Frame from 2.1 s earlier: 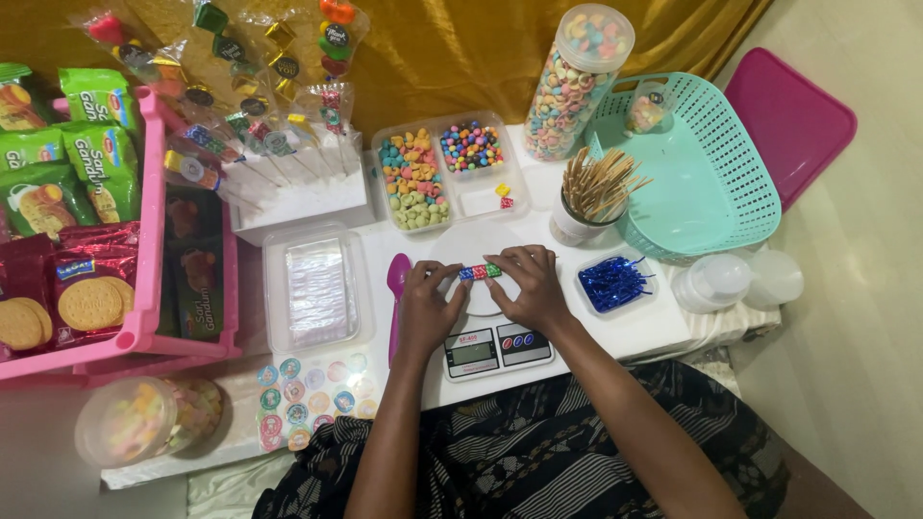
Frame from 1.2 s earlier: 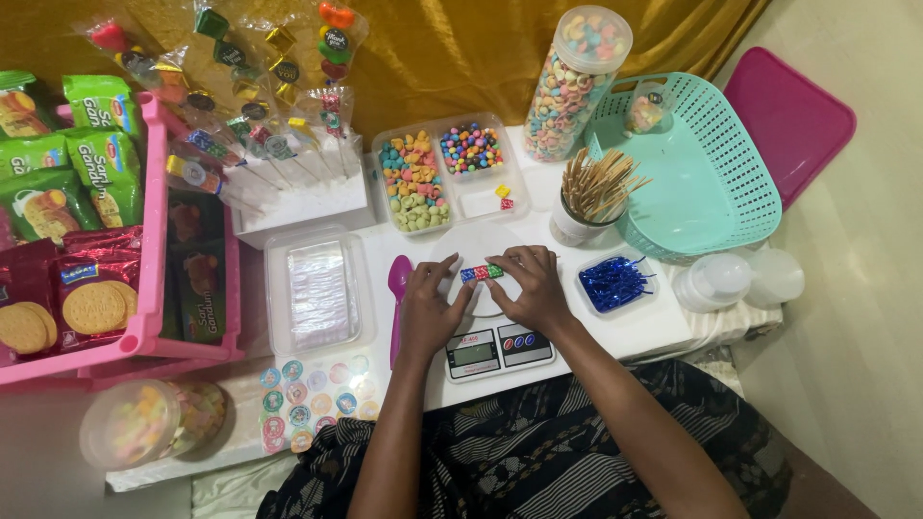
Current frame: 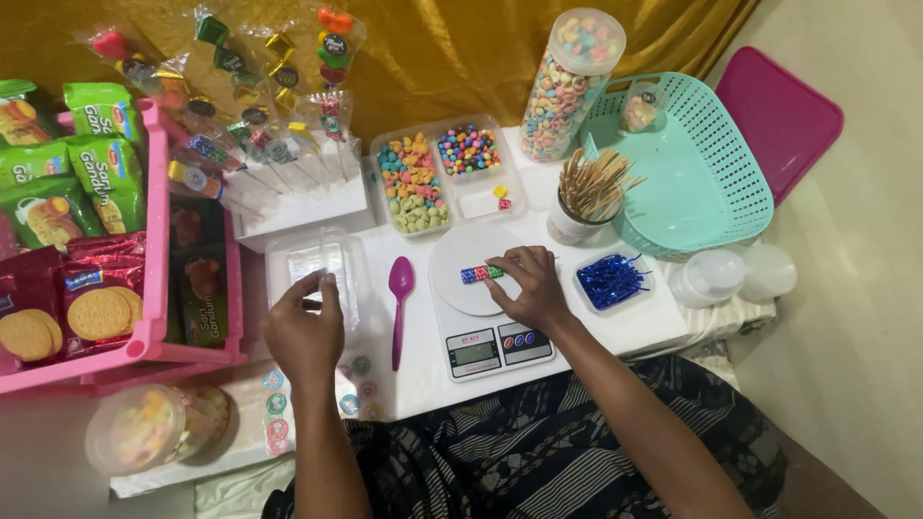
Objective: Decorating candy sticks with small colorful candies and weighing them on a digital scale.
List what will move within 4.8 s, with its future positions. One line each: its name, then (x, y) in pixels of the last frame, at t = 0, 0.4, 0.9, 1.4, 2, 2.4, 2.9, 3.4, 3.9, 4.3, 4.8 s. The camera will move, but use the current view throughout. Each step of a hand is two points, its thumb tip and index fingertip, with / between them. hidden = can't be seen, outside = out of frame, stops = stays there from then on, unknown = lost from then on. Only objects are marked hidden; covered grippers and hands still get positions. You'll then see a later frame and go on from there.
small clear plastic bag: (314, 274) (425, 287) (449, 291) (464, 298) (468, 298) (458, 290) stops
left hand: (328, 285)/(321, 279) (411, 277)/(411, 266) (428, 272)/(420, 261) (459, 310)/(461, 307) (455, 325)/(458, 321) (452, 314)/(436, 280) (428, 278)/(423, 315) (435, 302)/(432, 290) (433, 306)/(432, 295) (424, 293)/(425, 288) (418, 285)/(428, 288)
right hand: (489, 281)/(488, 262) (490, 280)/(488, 265) (495, 284)/(484, 263) (489, 300)/(478, 260) (480, 284)/(474, 289) (486, 271)/(502, 289) (498, 268)/(490, 287) (515, 276)/(494, 279) (511, 285)/(482, 280) (506, 290)/(482, 273) (497, 286)/(482, 281)

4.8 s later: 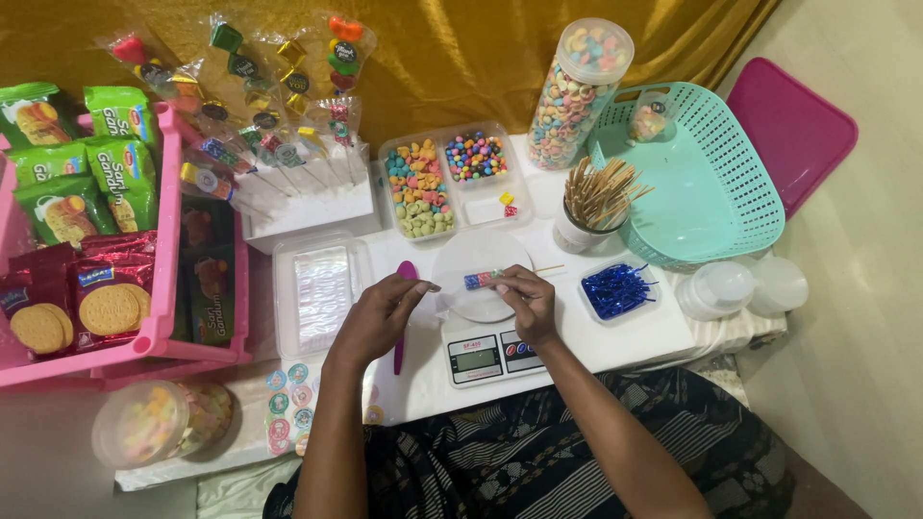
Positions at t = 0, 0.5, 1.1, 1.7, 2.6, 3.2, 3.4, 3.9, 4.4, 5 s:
small clear plastic bag: (461, 291) (458, 294) (450, 293) (454, 294) (442, 281) (448, 279) (438, 277) stops
left hand: (423, 287)/(433, 290) (422, 279)/(426, 301) (410, 270)/(412, 296) (427, 317)/(434, 274) (405, 292)/(374, 229) (418, 268)/(424, 262) (413, 270)/(412, 260) (420, 272)/(416, 266) (423, 270)/(420, 270) (398, 260)/(409, 256)
right hand: (502, 290)/(487, 284) (501, 294)/(487, 294) (471, 304)/(478, 280) (467, 312)/(475, 282) (475, 292)/(485, 267) (477, 288)/(486, 262) stops

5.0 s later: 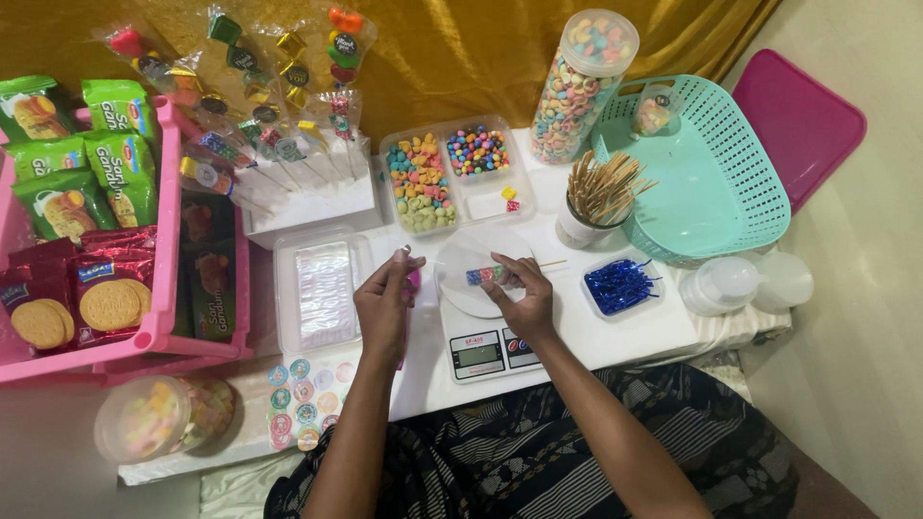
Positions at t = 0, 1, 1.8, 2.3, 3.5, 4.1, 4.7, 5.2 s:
left hand: (399, 256)/(409, 252) (433, 255)/(425, 248) (415, 252)/(418, 253) (432, 256)/(422, 251) (416, 254)/(405, 248) (415, 252)/(404, 246) (426, 253)/(416, 243) (428, 256)/(418, 243)
right hand: (479, 283)/(490, 256) (477, 292)/(472, 286) (466, 299)/(471, 275) (469, 295)/(469, 279) (492, 287)/(493, 267) (488, 289)/(494, 273) (488, 285)/(491, 270) (482, 288)/(483, 270)

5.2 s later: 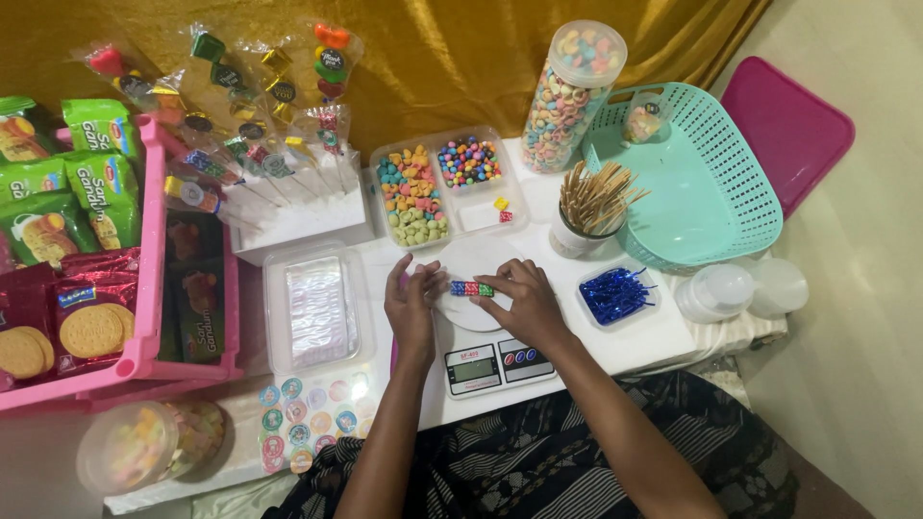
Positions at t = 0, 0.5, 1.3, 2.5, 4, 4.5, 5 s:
wooden skewer with blue, red and green cube candies: (483, 290) (488, 290) (490, 288) (481, 286) (449, 282) stops
small clear plastic bag: (438, 284) (440, 283) (442, 279) (461, 279) (448, 282) stops
left hand: (421, 268)/(410, 256) (418, 266)/(409, 254) (410, 265)/(412, 253) (455, 276)/(444, 256) (451, 273)/(459, 263) (469, 279)/(476, 264) (467, 278)/(475, 265)

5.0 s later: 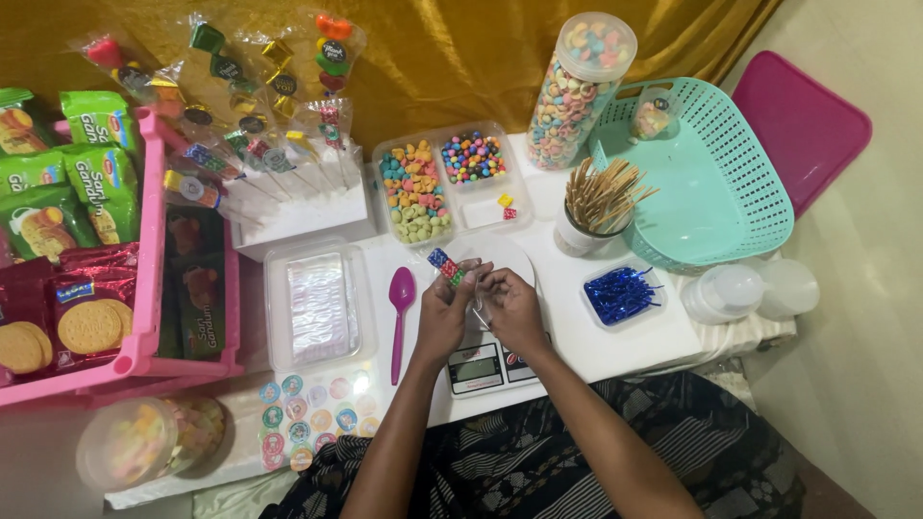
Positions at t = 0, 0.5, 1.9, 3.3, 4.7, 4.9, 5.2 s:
wooden skewer with blue, red and green cube candies: (457, 278) (432, 272) (434, 275) (435, 275) (464, 263) (447, 263) (440, 264)
small clear plastic bag: (457, 278) (441, 277) (434, 275) (435, 275) (464, 265) (453, 268) (450, 270)
left hand: (472, 275)/(479, 262) (445, 268)/(449, 254) (445, 267)/(447, 253) (447, 268)/(454, 255) (475, 270)/(487, 267) (458, 270)/(468, 262) (450, 268)/(461, 259)
right hand: (479, 293)/(484, 287) (482, 294)/(483, 289) (453, 303)/(454, 302) (451, 308)/(457, 288) (477, 290)/(479, 277) (483, 300)/(490, 280) (500, 298)/(495, 293)

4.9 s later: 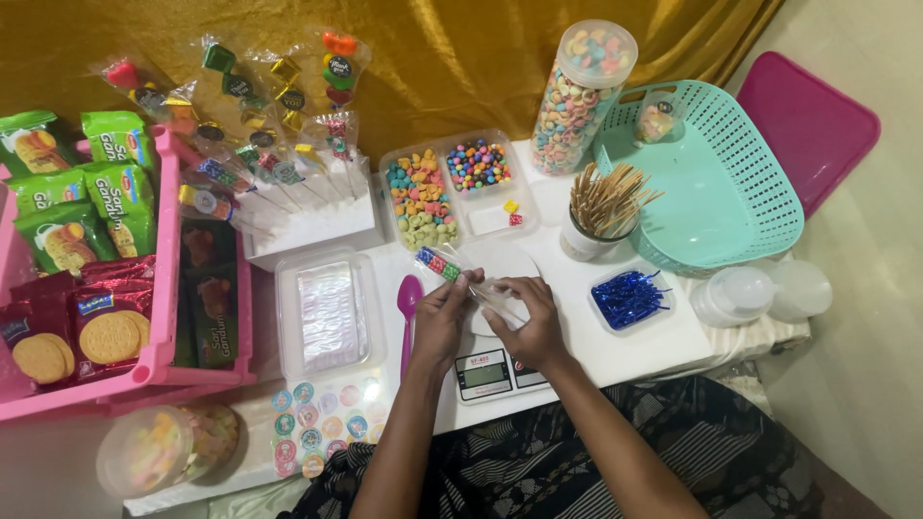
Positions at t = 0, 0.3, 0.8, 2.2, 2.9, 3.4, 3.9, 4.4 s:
right hand: (486, 309)/(493, 289) (503, 306)/(498, 302) (495, 328)/(484, 297) (495, 307)/(502, 298) (492, 305)/(507, 292) (501, 300)/(512, 309) (499, 300)/(506, 305) (484, 308)/(491, 310)

